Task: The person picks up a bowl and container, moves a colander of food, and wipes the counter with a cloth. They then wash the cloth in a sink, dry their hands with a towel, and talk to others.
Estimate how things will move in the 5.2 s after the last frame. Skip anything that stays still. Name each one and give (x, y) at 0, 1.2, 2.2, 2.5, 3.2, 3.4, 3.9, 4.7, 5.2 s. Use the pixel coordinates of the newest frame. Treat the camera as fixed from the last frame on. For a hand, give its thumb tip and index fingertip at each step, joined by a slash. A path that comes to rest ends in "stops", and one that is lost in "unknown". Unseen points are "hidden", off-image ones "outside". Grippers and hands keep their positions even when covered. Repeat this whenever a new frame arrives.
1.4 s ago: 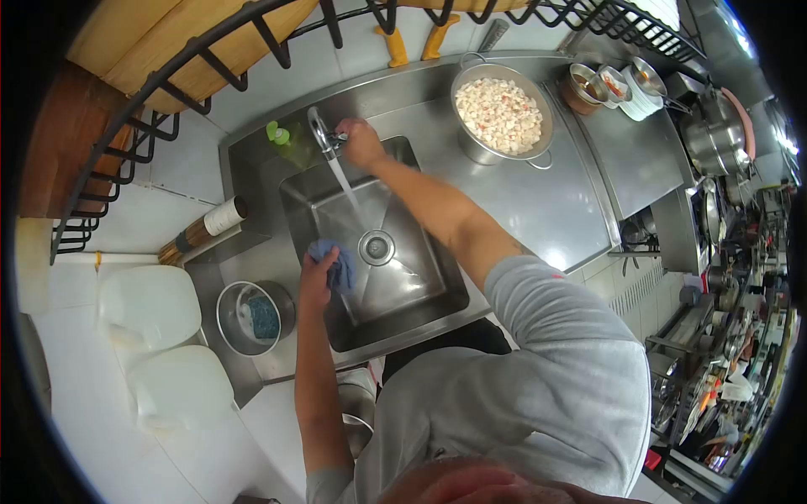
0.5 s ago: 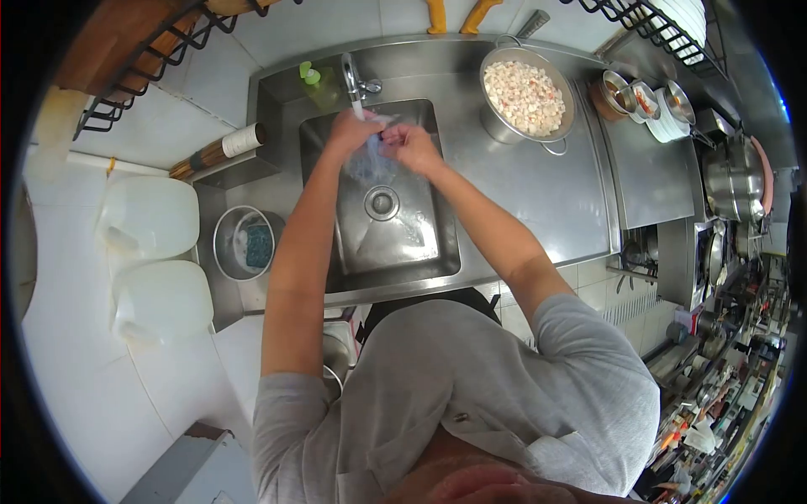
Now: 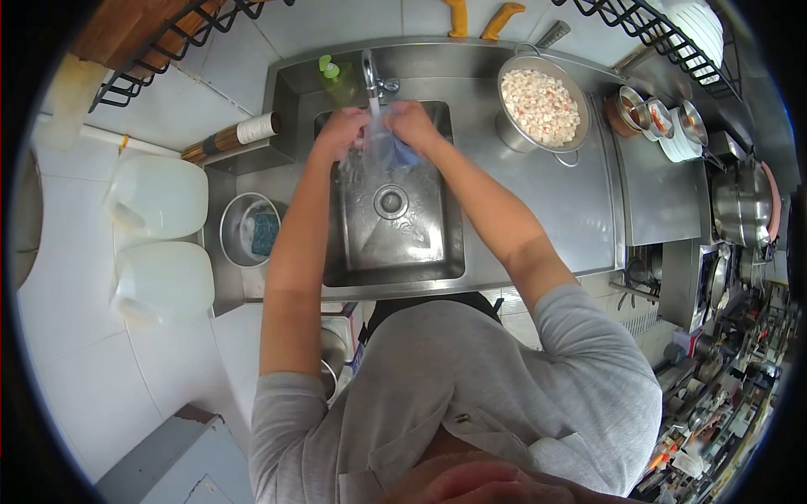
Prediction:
blue cloth: (386, 149) (391, 131) (378, 176) (372, 133) (389, 155) (378, 184) (360, 198) (388, 163) (411, 189)
left hand: (371, 119)/(374, 119) (379, 105)/(385, 103) (366, 136)/(383, 144) (354, 132)/(373, 132) (368, 136)/(390, 135) (357, 167)/(371, 162) (347, 184)/(357, 171) (377, 151)/(401, 152) (387, 149)/(406, 156)
right hand: (381, 116)/(381, 114) (405, 111)/(390, 129) (369, 136)/(375, 137) (363, 132)/(367, 133) (395, 94)/(398, 85) (386, 80)/(390, 76) (399, 74)/(390, 83) (386, 157)/(388, 152) (388, 184)/(404, 163)

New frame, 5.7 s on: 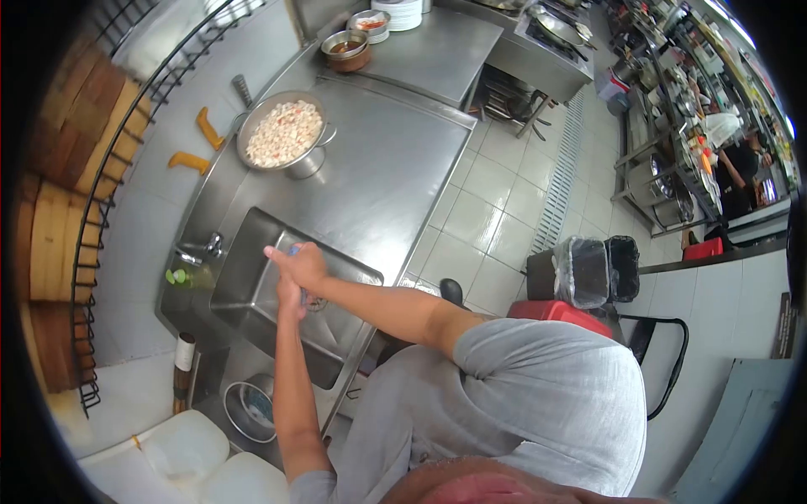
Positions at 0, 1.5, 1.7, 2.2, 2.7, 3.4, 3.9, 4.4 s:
blue cloth: (303, 275) hidden hidden hidden (658, 129) (671, 90) (662, 73) (651, 54)
left hand: (282, 254)/(303, 259) (636, 123)/(617, 134) (641, 126)/(624, 135) (670, 138)/(654, 141) (665, 121)/(656, 128) (666, 84)/(661, 81) (661, 68)/(659, 70) (651, 49)/(650, 51)
right hand: (269, 249)/(290, 265) (634, 123)/(631, 127) (641, 125)/(640, 127) (665, 139)/(663, 138) (660, 122)/(657, 123) (680, 92)/(674, 91) (673, 74)/(666, 73) (660, 60)/(658, 62)

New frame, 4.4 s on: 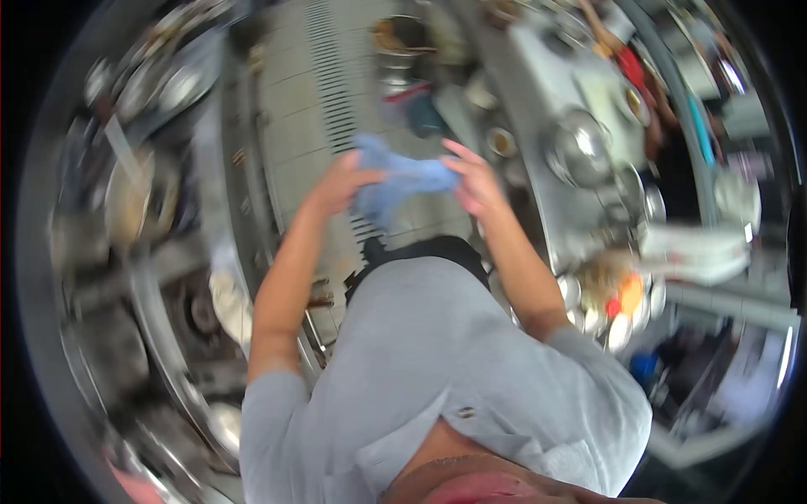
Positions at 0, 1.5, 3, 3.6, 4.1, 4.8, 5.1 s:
blue cloth: (396, 179) (437, 81) (490, 52) (535, 49) (508, 86) (580, 197) (594, 198)
empty steel colander with two handles: (579, 149) (579, 149) (579, 149) (579, 149) (581, 150) (575, 129) (585, 141)
left hand: (382, 176)/(390, 159) (423, 63)/(420, 72) (386, 82)/(385, 90) (390, 99)/(389, 111) (562, 129)/(545, 124) (552, 102)/(544, 103) (560, 114)/(554, 115)
right hand: (445, 160)/(443, 143) (464, 62)/(468, 67) (481, 53)/(491, 42) (530, 46)/(541, 41) (501, 93)/(514, 82) (586, 200)/(594, 195) (596, 199)/(606, 196)

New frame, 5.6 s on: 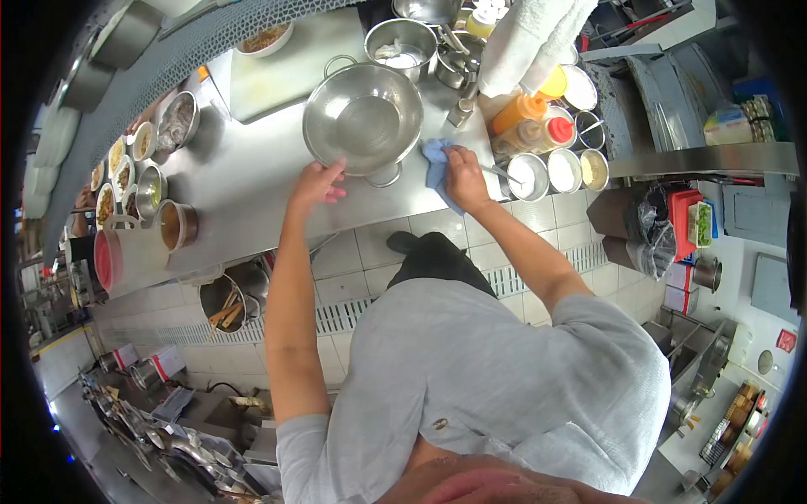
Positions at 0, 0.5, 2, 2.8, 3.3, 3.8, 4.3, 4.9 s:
white towel: (532, 44) (532, 44) (619, 20) (651, 49) (650, 51) (643, 58) (675, 80) (676, 99)
left hand: (342, 161)/(336, 170) (261, 299)/(251, 295) (477, 176)/(476, 168) unknown
right hand: (446, 171)/(444, 150) (542, 254)/(535, 254) (637, 98)/(631, 96) (659, 80)/(600, 37) (668, 207)/(651, 133) (624, 229)/(620, 157) (735, 66)/outside (697, 46)/(620, 10)

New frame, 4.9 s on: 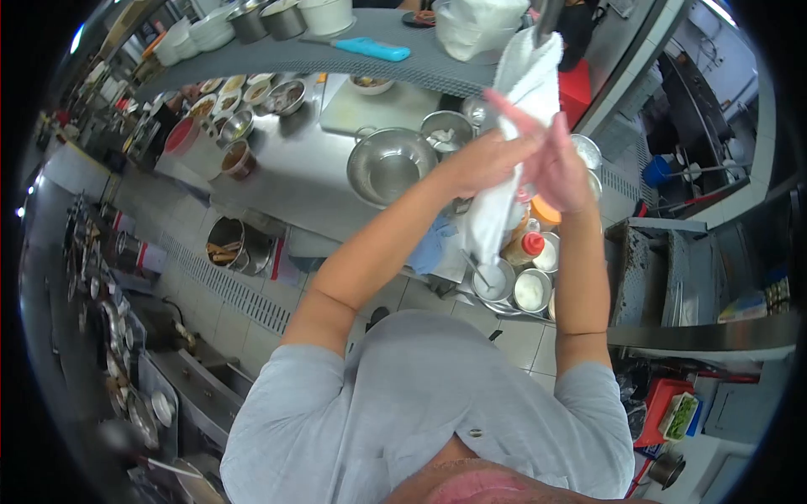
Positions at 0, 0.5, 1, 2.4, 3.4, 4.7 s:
white towel: (514, 145) (532, 113) (533, 137) (518, 131) (518, 121) (493, 140)
left hand: (537, 130)/(543, 159) (519, 115)/(554, 131) (563, 226)/(551, 186) (502, 105)/(537, 127) (500, 106)/(538, 121) (513, 202)/(510, 195)
right hand: (566, 108)/(505, 94) (534, 119)/(524, 90) (553, 154)/(536, 133) (469, 180)/(498, 150) (570, 165)/(588, 148) (514, 226)/(493, 229)

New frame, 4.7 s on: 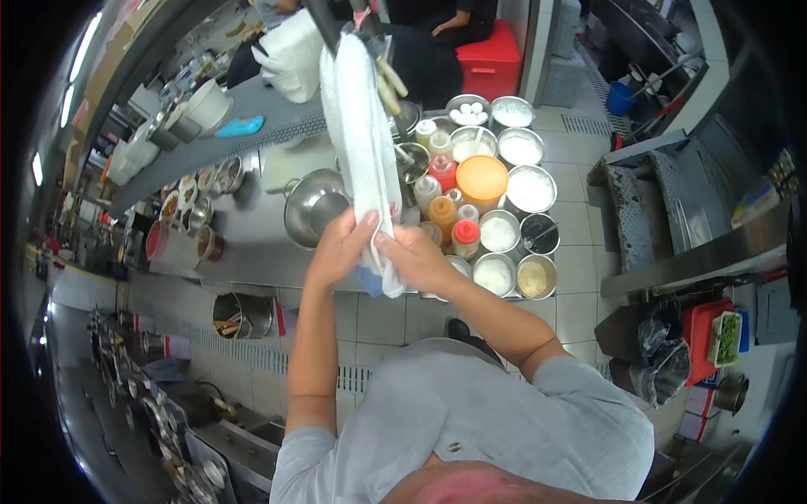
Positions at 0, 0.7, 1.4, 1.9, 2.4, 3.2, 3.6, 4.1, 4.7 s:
white towel: (362, 157) (378, 146) (383, 133) stops
left hand: (371, 217)/(378, 208) (395, 284)/(406, 281) (582, 306)/(576, 303) (323, 153)/(314, 149) (354, 170)/(340, 167) (478, 158)/(463, 164) (586, 67)/(580, 67) (549, 31)/(543, 32) (522, 16)/(516, 18)
right hand: (379, 239)/(368, 247) (529, 375)/(528, 373) (643, 375)/(642, 376) (663, 302)/(662, 299) (652, 231)/(653, 234) (644, 174)/(646, 178) (624, 110)/(625, 113) (606, 96)/(609, 99) (567, 74)/(571, 75)

